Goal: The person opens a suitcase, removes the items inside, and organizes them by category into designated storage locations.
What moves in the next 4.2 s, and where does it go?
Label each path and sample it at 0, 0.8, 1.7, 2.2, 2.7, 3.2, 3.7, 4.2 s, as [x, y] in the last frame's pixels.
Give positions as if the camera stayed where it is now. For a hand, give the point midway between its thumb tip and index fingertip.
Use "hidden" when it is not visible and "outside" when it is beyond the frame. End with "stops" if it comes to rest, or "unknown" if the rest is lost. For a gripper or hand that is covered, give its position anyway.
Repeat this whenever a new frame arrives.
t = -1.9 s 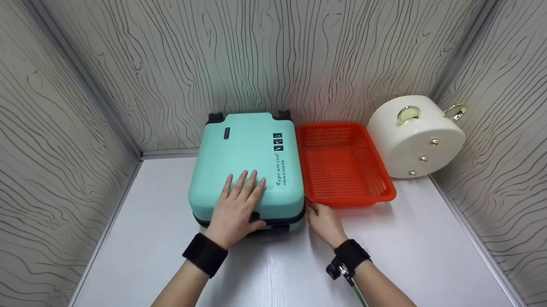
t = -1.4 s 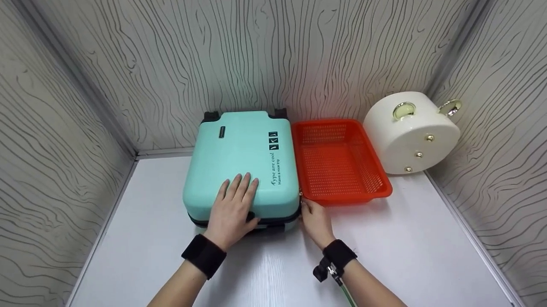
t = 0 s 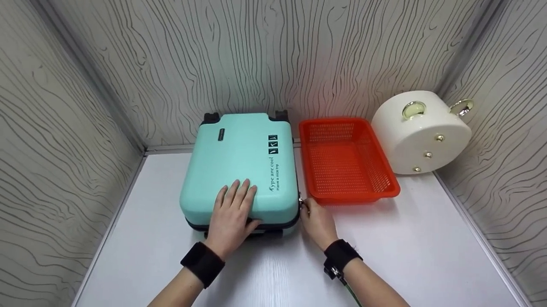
right hand: [308, 213] [313, 211] [317, 221] [317, 226] [316, 230] [311, 232] stops

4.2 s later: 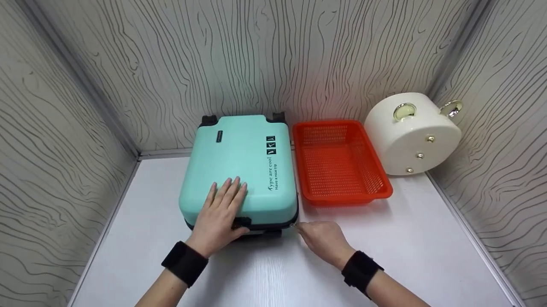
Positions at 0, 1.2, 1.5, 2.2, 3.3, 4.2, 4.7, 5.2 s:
right hand: [304, 236] [298, 241] [292, 244] [269, 245] [245, 249] [269, 210] stops

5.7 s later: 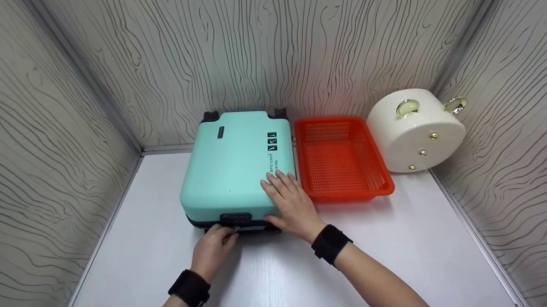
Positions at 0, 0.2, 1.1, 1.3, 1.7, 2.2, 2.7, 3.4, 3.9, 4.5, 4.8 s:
left hand: [242, 241] [240, 240] [209, 240] [201, 238] [192, 233] [188, 222] [188, 209] [186, 203] [191, 180] [191, 193] [196, 199]
right hand: [270, 206] [270, 207] [271, 206] [271, 207] [271, 207] [269, 208] [267, 207] [267, 205] [294, 191] [296, 186] [297, 179]

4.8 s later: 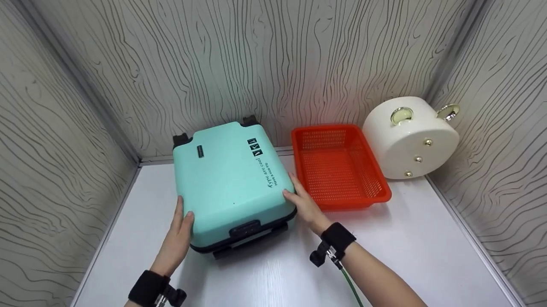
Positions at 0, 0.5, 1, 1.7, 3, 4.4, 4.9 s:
left hand: [192, 209] [208, 230] [231, 237] [247, 218] [192, 191] [268, 250] [283, 239]
right hand: [294, 187] [293, 176] [291, 167] [274, 195] [286, 196] stops

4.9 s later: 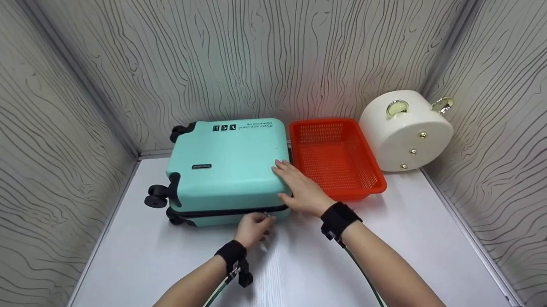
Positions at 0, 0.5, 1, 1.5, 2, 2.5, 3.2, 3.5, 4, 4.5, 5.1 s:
left hand: [281, 229] [273, 228] [267, 227] [258, 227] [246, 227] [230, 228] [214, 228] [206, 229] [194, 229] [189, 229] [180, 226]

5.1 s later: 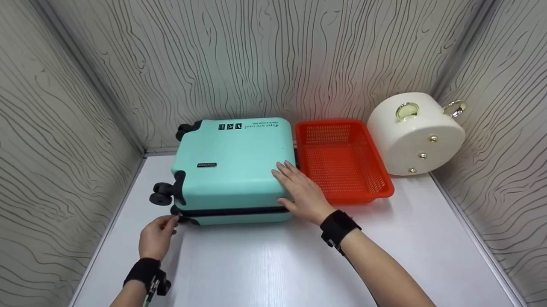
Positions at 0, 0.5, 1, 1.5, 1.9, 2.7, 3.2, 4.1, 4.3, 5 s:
left hand: [183, 225] [177, 218] [177, 214] [153, 209] [180, 171] [197, 171] [198, 176] [195, 176] [198, 172] [203, 178]

